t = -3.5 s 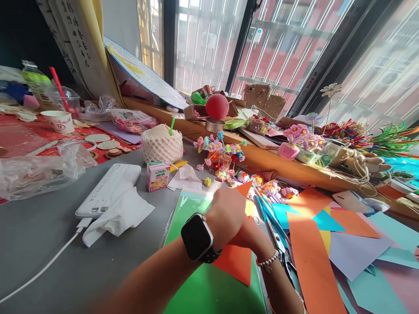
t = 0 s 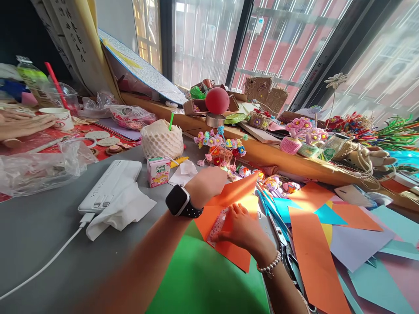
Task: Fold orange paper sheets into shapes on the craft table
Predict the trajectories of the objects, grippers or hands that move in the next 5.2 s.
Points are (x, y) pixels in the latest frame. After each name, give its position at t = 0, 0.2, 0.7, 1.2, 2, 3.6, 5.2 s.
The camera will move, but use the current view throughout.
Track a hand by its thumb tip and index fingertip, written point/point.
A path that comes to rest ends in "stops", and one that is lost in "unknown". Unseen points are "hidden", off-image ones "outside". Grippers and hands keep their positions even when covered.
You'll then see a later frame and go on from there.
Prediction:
orange paper sheet: (224, 201) (223, 202) (252, 193) (251, 172) (252, 175) (199, 188) (205, 198)
orange paper sheet: (237, 244) (237, 244) (237, 244) (237, 244) (237, 244) (246, 214) (258, 224)
pink patterned ruler: (218, 225) (217, 227) (219, 228) (221, 228) (223, 228) (238, 212) (242, 209)
left hand: (217, 183)/(215, 190) (223, 182)/(220, 193) (235, 197)/(234, 204) (239, 177)/(231, 182) (240, 179)/(234, 183) (195, 177)/(190, 175) (203, 169)/(201, 171)

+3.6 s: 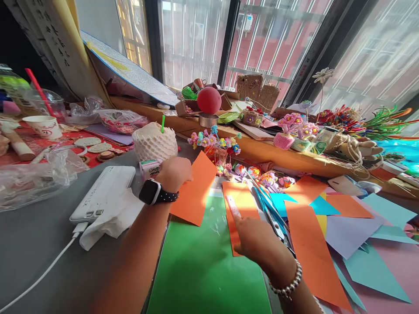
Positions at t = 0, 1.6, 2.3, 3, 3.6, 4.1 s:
orange paper sheet: (194, 189) (201, 199) (201, 199) (204, 204) (209, 206) (218, 215)
orange paper sheet: (242, 212) (253, 221) stops
pink patterned ruler: (234, 210) (237, 208) (237, 208) (237, 208) (237, 208) (247, 228)
small white tissue: hidden hidden (206, 207) (184, 186) hidden hidden
left hand: (190, 179)/(185, 177) (199, 170)/(197, 172) (197, 197)/(200, 197) (173, 184)/(181, 187) (175, 184)/(182, 188) (174, 192)/(183, 185)
right hand: (238, 245)/(235, 227) (222, 233)/(221, 217) (211, 235)/(202, 225) (214, 238)/(201, 222) (212, 232)/(203, 216) (236, 217)/(242, 212)

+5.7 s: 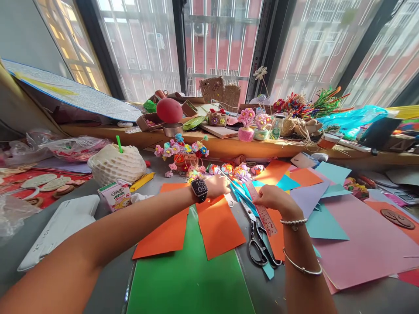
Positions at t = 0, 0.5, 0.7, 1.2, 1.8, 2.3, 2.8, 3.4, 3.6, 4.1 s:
orange paper sheet: hidden (211, 179) (219, 155) (200, 202) (209, 211) stops
pink patterned ruler: (263, 214) (242, 214) (221, 227) stops
small white tissue: (139, 198) (139, 198) (139, 198) (139, 198) (139, 198) (139, 198) hidden hidden hidden (137, 190)
small silver scissors: hidden (226, 207) (226, 207) (226, 207) hidden hidden hidden (231, 203) (233, 202) (233, 197)
right hand: (255, 202)/(263, 204) (236, 195)/(245, 201) (230, 198)/(234, 202) (231, 204)/(228, 200) (229, 204)/(229, 203) (231, 204)/(229, 202) (233, 204)/(231, 204) (235, 194)/(234, 193) (238, 190)/(238, 190) (239, 187)/(239, 189)

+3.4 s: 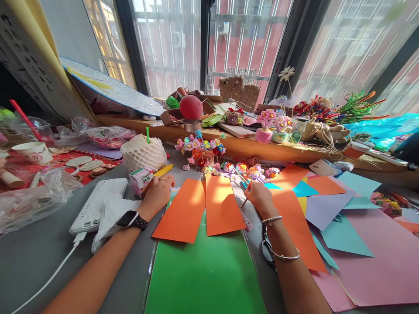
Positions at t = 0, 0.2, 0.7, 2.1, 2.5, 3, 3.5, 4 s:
orange paper sheet: (223, 206) (223, 206) (223, 206) (211, 192) (208, 196) (201, 203) stops
small silver scissors: (245, 201) (247, 200) (248, 195) hidden (235, 187) (224, 198) (221, 203) (221, 202)
left hand: (167, 188)/(175, 188) (166, 189)/(177, 188) (168, 189)/(180, 189) (200, 175)/(196, 182) (193, 179)/(189, 187) (190, 178)/(191, 184) stops

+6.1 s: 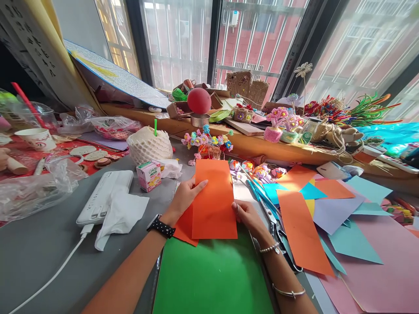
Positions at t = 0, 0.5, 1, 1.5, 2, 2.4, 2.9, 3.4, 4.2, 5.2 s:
small silver scissors: (234, 201) (236, 198) (237, 197) (237, 197) (237, 197) (238, 199) (238, 198) (239, 198) (239, 198) (248, 191)
right hand: (232, 202)/(238, 216) (234, 200)/(239, 214) (235, 200)/(239, 213) (236, 200)/(241, 213) (235, 199)/(241, 213) (236, 199)/(242, 212) (236, 199)/(242, 212) (237, 199)/(242, 212) (238, 197)/(239, 211) (248, 190)/(240, 202)

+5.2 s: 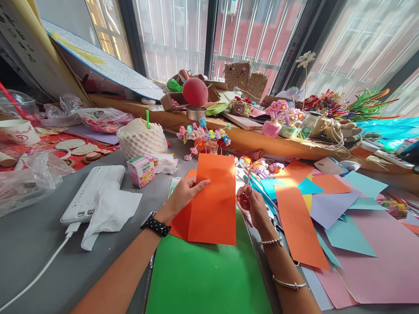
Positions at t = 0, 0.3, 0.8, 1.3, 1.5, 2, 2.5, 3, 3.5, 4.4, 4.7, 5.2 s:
orange paper sheet: (213, 199) (214, 197) (220, 193) (223, 187) (220, 185) (227, 192) (237, 187) (232, 187) (227, 191) (229, 194) stops
left hand: (210, 183)/(202, 191) (209, 181)/(205, 189) (213, 183)/(213, 187) (213, 184)/(215, 188) (204, 172)/(214, 177) (207, 178)/(211, 178) (184, 183)/(194, 161) (201, 176)/(205, 169) (214, 184)/(213, 191) (216, 186)/(218, 192) (215, 186)/(218, 190) (217, 190)/(214, 193)
right hand: (246, 186)/(237, 198) (251, 194)/(257, 199) (233, 188)/(230, 188) (247, 186)/(238, 174) (245, 191)/(233, 177) (240, 183)/(238, 180) (251, 179)/(249, 177) (246, 180)/(243, 177) (242, 181)/(238, 180) (242, 183)/(244, 189) stops

